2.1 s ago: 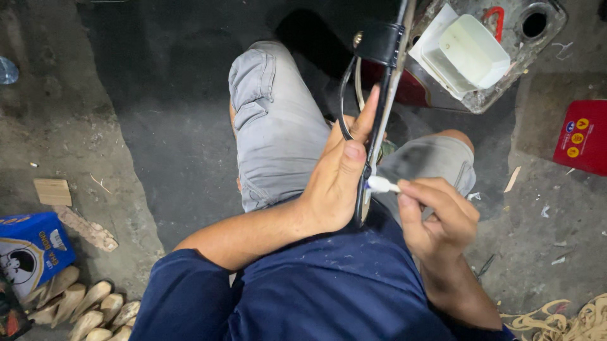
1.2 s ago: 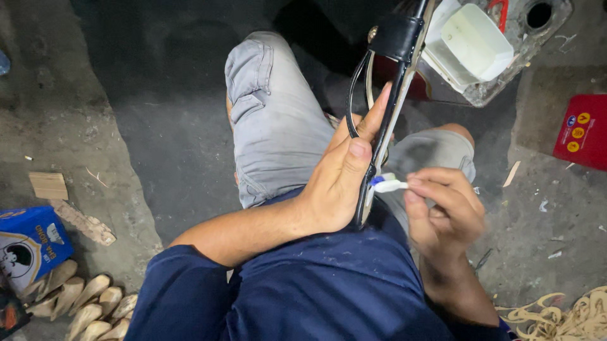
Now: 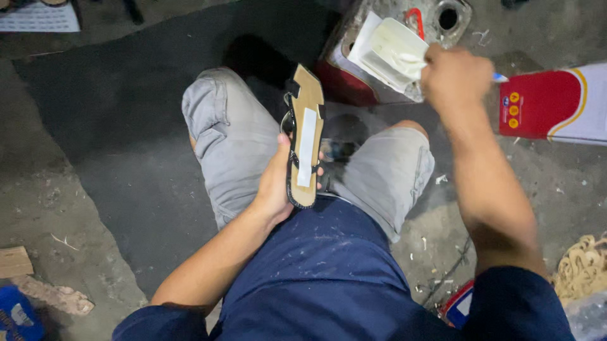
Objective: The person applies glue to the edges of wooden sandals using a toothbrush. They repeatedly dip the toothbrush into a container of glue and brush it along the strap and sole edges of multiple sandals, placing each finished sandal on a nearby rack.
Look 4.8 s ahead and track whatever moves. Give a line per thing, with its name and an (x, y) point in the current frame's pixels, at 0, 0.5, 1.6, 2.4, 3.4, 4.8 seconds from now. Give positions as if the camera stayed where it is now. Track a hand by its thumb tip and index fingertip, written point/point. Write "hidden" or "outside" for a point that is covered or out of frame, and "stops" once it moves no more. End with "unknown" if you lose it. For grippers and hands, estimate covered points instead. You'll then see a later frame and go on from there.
black-strapped sandal with tan sole: (304, 136) (313, 112) (315, 120) (333, 122) (358, 129) (348, 158)
white and blue toothbrush: (446, 69) (370, 176) (354, 196) (355, 182) (433, 176) (374, 164)
left hand: (279, 137)/(316, 141) (288, 131)/(307, 102) (287, 130)/(309, 97) (305, 131)/(338, 115) (353, 164)/(335, 133) (342, 182)/(337, 150)
right hand: (434, 63)/(433, 58) (371, 173)/(369, 163) (351, 194)/(354, 190) (354, 185)/(353, 179) (379, 151)/(402, 147) (373, 169)/(374, 157)

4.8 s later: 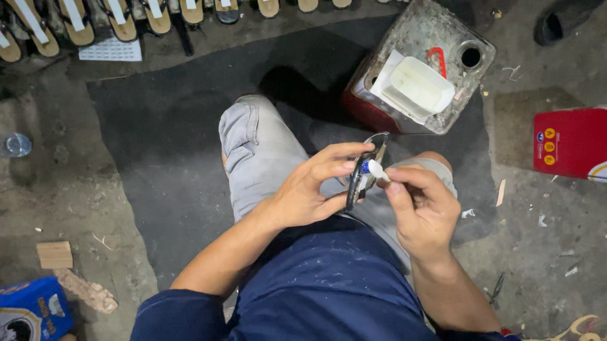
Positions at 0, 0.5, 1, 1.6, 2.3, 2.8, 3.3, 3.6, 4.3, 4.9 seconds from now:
black-strapped sandal with tan sole: (364, 172) (363, 175) (365, 173) (349, 184) (343, 189) (343, 188) (341, 177) (335, 172) (350, 177) (353, 194)
white and blue toothbrush: (391, 182) (399, 178) (393, 181) (424, 128) (412, 149) (406, 162) (465, 136) (471, 93) (403, 163) (399, 164)
left hand: (358, 196)/(353, 162) (359, 205)/(351, 158) (360, 211)/(355, 139) (336, 179)/(360, 132) (335, 178)/(360, 131) (334, 176)/(358, 128) (321, 146)/(341, 123) (318, 136)/(349, 146) (335, 147)/(352, 159) (338, 159)/(360, 170)
right hand: (389, 186)/(390, 175) (392, 182)/(396, 176) (389, 182)/(393, 176) (423, 132)/(429, 124) (411, 150)/(414, 145) (405, 161)/(410, 155) (453, 138)/(456, 126) (451, 92)/(450, 84) (403, 167)/(405, 157) (399, 167)/(399, 159)

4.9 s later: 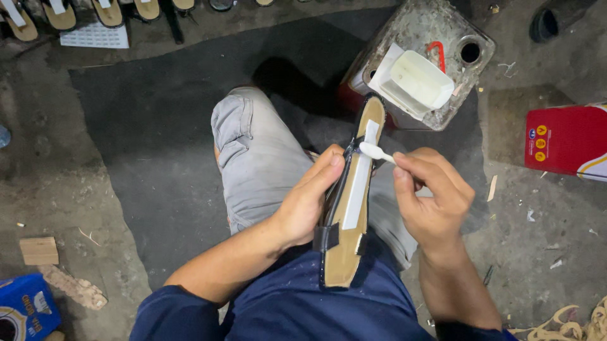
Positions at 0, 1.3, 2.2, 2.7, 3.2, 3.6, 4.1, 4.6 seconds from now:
black-strapped sandal with tan sole: (353, 193) (347, 172) (342, 163) (343, 169) (354, 123) (419, 101) (449, 116) (332, 93)
white and blue toothbrush: (400, 163) (377, 201) (376, 223) (385, 184) (463, 100) outside (599, 53) (544, 75)
left hand: (338, 157)/(360, 168) (332, 154)/(350, 164) (325, 145)/(342, 156) (314, 139)/(345, 143) (329, 164)/(308, 88) (365, 226)/(362, 204) (347, 159)/(372, 114) (297, 143)/(218, 101)
right hand: (400, 166)/(401, 157) (373, 202)/(377, 195) (374, 220)/(376, 214) (384, 183)/(388, 179) (450, 145)/(415, 114) (547, 85)/(516, 95) (557, 75)/(554, 89) (520, 72)/(526, 77)

